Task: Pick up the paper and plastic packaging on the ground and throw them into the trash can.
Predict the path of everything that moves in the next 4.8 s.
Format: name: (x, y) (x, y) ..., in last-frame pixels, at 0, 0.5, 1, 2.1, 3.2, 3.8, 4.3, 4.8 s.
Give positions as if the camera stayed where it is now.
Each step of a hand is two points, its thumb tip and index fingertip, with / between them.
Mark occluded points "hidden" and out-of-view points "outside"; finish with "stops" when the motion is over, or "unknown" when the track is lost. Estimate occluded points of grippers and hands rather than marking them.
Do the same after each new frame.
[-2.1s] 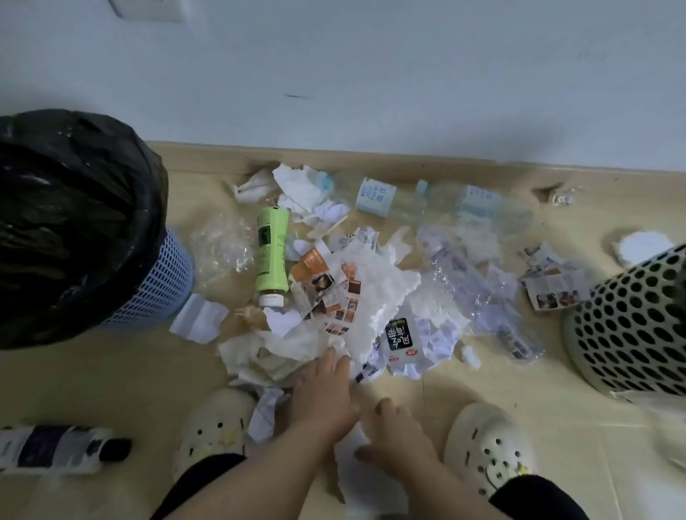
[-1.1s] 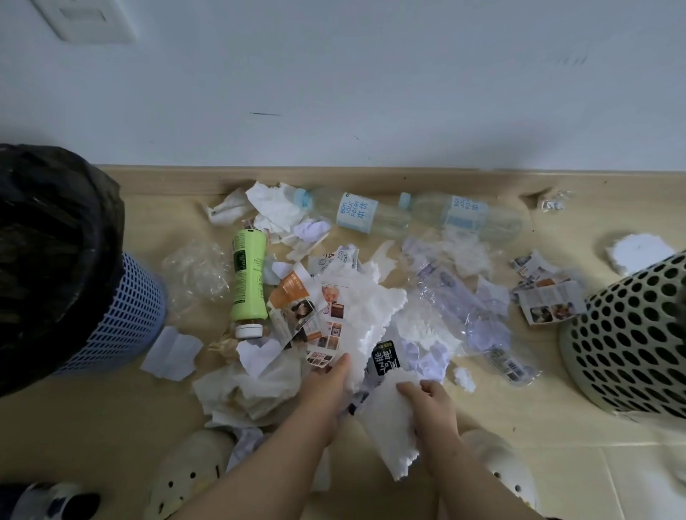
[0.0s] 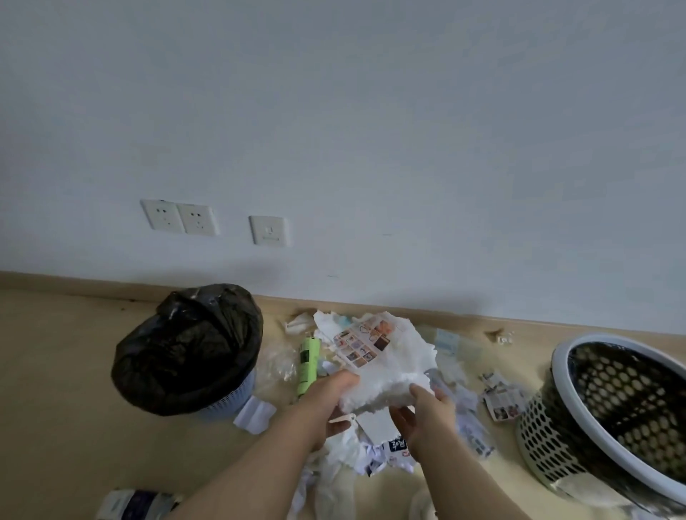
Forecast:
leaflet with small food photos: (362, 341) (270, 407) stops
white sheet with jagged edges: (397, 359) (373, 368) (308, 337) (415, 414) stops
white paper towel piece: (391, 391) (382, 402) (321, 354) hidden hidden hidden hidden hidden
clear plastic bag: outside outside outside outside outside outside outside (178, 503)
left hand: (357, 378)/(355, 385) (350, 387)/(348, 395) (294, 362)/(294, 366) (208, 369)/(217, 375) outside outside outside outside
right hand: (406, 392)/(423, 383) (402, 402)/(414, 385) (369, 370)/(376, 367) (286, 369)/(285, 374) (252, 485)/(256, 490) (255, 490)/(260, 490) (257, 491)/(260, 492) (267, 484)/(270, 486)

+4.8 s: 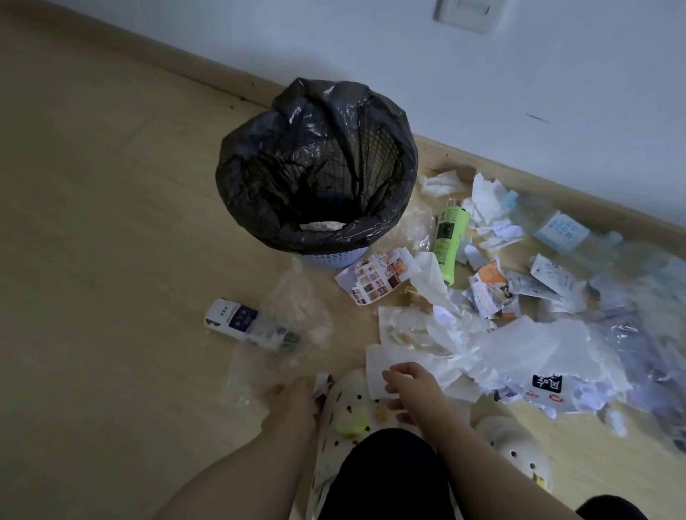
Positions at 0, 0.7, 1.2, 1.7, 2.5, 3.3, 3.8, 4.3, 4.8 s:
leaflet with small food photos: (378, 276) (378, 276) (378, 276) (378, 276) (378, 276) (378, 276) (390, 248) (442, 206) (530, 229)
orange and white leaflet: (490, 286) (490, 286) (490, 286) (490, 286) (490, 286) (490, 286) (490, 286) (490, 286) (499, 267)
clear plastic bag: (279, 338) (293, 299) (338, 309) (400, 282) (432, 245) (462, 290) (465, 320) (478, 348) (478, 348)
small crumpled printed wrapper: (320, 388) (351, 363) (386, 362) (448, 319) (492, 273) (499, 286) (496, 279) (548, 266) (561, 245)
yellow-stained tissue: (413, 329) (413, 329) (413, 329) (442, 343) (482, 340) stops
left hand: (312, 385)/(308, 385) (330, 323)/(309, 285) (377, 366)/(359, 325) (440, 323)/(438, 325) (483, 277)/(473, 274) (435, 235)/(437, 243) (416, 267)/(411, 265) (434, 219)/(442, 214) (556, 231)/(545, 235)
right hand: (382, 370)/(384, 371) (400, 357)/(399, 352) (403, 376)/(397, 356) (469, 361)/(474, 337) (512, 301)/(518, 286) (523, 297)/(523, 291) (477, 297)/(475, 286) (547, 281)/(539, 263) (558, 258)/(553, 254)

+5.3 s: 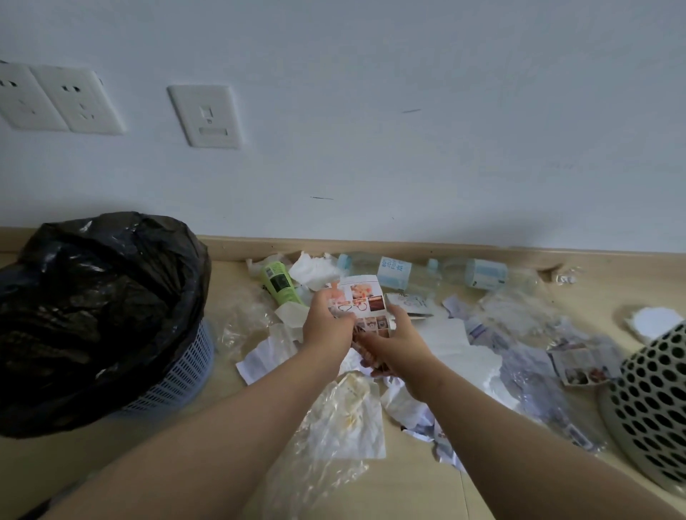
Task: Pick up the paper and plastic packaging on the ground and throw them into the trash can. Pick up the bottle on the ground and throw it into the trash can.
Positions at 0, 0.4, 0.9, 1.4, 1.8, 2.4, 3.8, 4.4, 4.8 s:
leaflet with small food photos: (359, 306) (411, 318) (411, 337) (420, 345) (422, 352) (426, 315) (285, 269) (125, 300) hidden
orange and white leaflet: (352, 296) (353, 296) (345, 322) (353, 323) (350, 351) (373, 292) (264, 231) (142, 322) (139, 331)
small crumpled printed wrapper: (375, 348) (397, 342) (401, 365) (411, 375) (415, 384) (413, 347) hidden hidden hidden
left hand: (345, 311)/(341, 291) (331, 295)/(340, 277) (357, 373)/(365, 350) (348, 343)/(350, 308) (336, 387)/(340, 367) (335, 302)/(346, 304) (245, 251)/(242, 235) (97, 333)/(96, 320) (119, 296)/(104, 268)
right hand: (356, 335)/(374, 305) (410, 343)/(406, 341) (414, 360)/(414, 351) (423, 368)/(421, 360) (427, 376)/(424, 365) (423, 337)/(425, 320) (328, 287)/(324, 293) (200, 322)/(195, 318) (233, 340)/(231, 338)

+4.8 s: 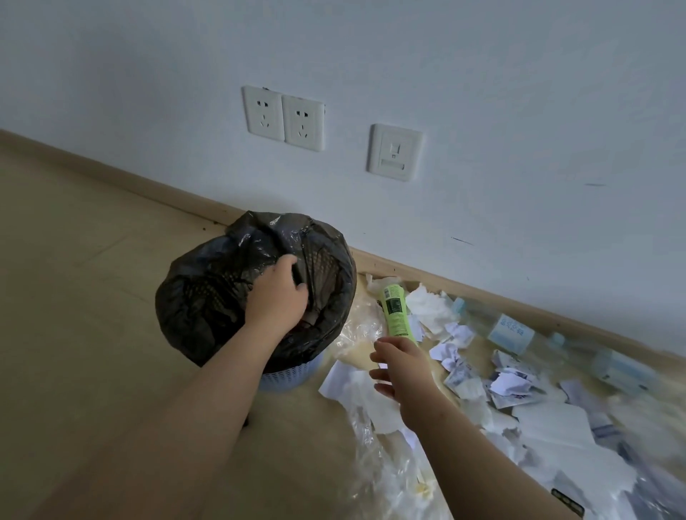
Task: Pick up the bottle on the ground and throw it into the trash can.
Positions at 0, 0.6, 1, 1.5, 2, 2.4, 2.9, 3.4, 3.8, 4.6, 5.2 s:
green plastic bottle: (397, 314) (397, 314) (397, 314) (397, 314) (397, 314) (397, 314) (397, 314) (397, 314) (397, 314) (400, 328) (482, 330)
white and purple bottle with black cap: (212, 426) (212, 426) (212, 426) (176, 450) (402, 371) (511, 263) (570, 384) (542, 399) (530, 397) (517, 407) (585, 343)
left hand: (300, 279)/(294, 254) (311, 404)/(314, 398) (248, 435)/(257, 409) (269, 414)/(271, 403) (408, 351)/(415, 332) (466, 229)/(470, 214) (513, 385)/(522, 371) (421, 369)/(425, 358) (433, 399)/(417, 385) (423, 373)/(416, 363) (470, 328)/(465, 322)
right hand: (374, 345)/(373, 342) (409, 390)/(406, 396) (396, 409)/(393, 414) (401, 414)/(399, 420) (450, 401)/(442, 397) (508, 347)/(497, 347) (515, 362)/(506, 369) (517, 399)/(525, 417) (523, 409)/(530, 426) (513, 419)/(522, 438) (571, 354)/(570, 370)

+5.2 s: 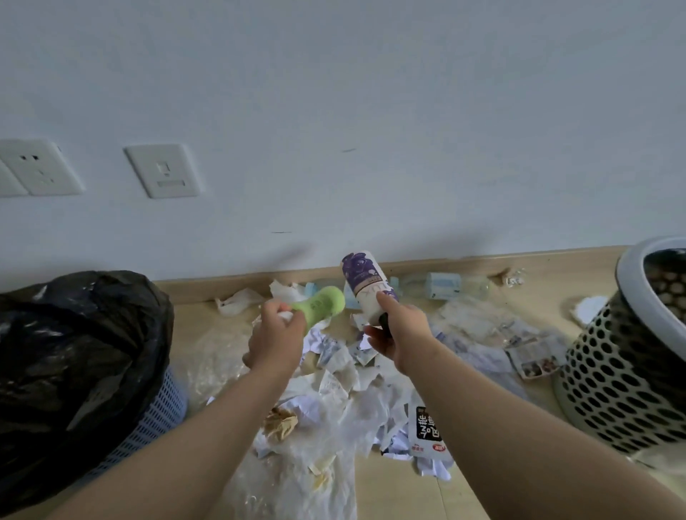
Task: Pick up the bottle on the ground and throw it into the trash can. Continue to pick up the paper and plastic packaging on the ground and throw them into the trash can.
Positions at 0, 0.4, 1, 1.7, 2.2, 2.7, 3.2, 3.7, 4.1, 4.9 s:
green plastic bottle: (315, 307) (419, 228) outside hidden hidden hidden hidden hidden hidden hidden
white and purple bottle with black cap: (369, 285) (534, 237) outside outside hidden hidden hidden hidden hidden hidden
white sheet with jagged edges: (426, 364) (426, 364) (426, 364) (426, 364) (426, 364) (426, 364) (413, 358) (338, 370) (301, 363) (293, 351)
snack packet with black label: (429, 427) (429, 427) (429, 427) (429, 427) (429, 427) (429, 427) (429, 427) (429, 427) (429, 427) (370, 422)
left hand: (295, 311)/(288, 308) (400, 249)/(390, 247) (660, 226)/(666, 226) (563, 252)/(575, 257) (372, 391)/(374, 374) (310, 440)/(327, 405) (324, 410)/(318, 394) (328, 388)/(320, 375) (294, 365)/(264, 365) (278, 347)/(253, 319)
right hand: (376, 296)/(379, 309) (523, 256)/(528, 265) outside (621, 284)/(616, 280) (479, 408)/(478, 407) (403, 420)/(410, 417) (414, 385)/(414, 397) (359, 423)/(352, 414) (425, 420)/(434, 380) (398, 409)/(395, 407)

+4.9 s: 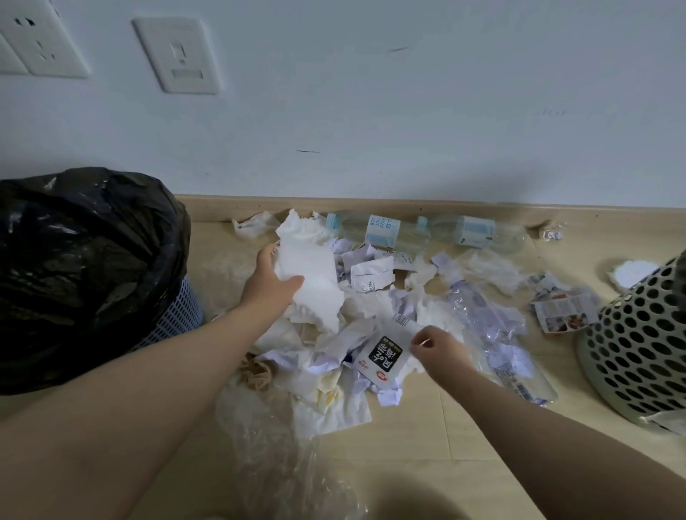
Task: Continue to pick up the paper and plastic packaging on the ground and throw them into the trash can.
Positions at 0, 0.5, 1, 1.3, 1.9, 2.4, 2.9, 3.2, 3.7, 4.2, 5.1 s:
white sheet with jagged edges: (311, 279) (315, 358) (314, 287) (293, 245) (327, 313) (307, 249) (350, 265) (339, 264) (327, 273) (382, 223) (321, 257)
snack packet with black label: (384, 355) (385, 416) (385, 416) (385, 416) (405, 407) (403, 328) (381, 364) stops
white tissue sheet: hidden hidden (383, 353) (383, 353) (364, 378) (410, 283) (360, 256) (326, 280) (318, 324) (332, 274) (292, 296)
left hand: (297, 272)/(272, 240) (310, 320)/(289, 325) (284, 249)/(278, 274) (277, 261)/(274, 268) (304, 337)/(292, 336) (289, 271)/(276, 282) (366, 296)/(365, 296) (343, 256)/(350, 285) (325, 281)/(312, 282) (349, 241)/(356, 246) (319, 268)/(308, 270)
right hand: (413, 346)/(410, 343) (355, 408)/(343, 370) (432, 354)/(431, 337) (392, 325)/(399, 301) (400, 378)/(386, 365) (424, 279)/(423, 278) (375, 268)/(365, 260) (350, 281)/(340, 282) (341, 319)/(341, 283) (349, 311)/(343, 309) (319, 302)/(304, 284)

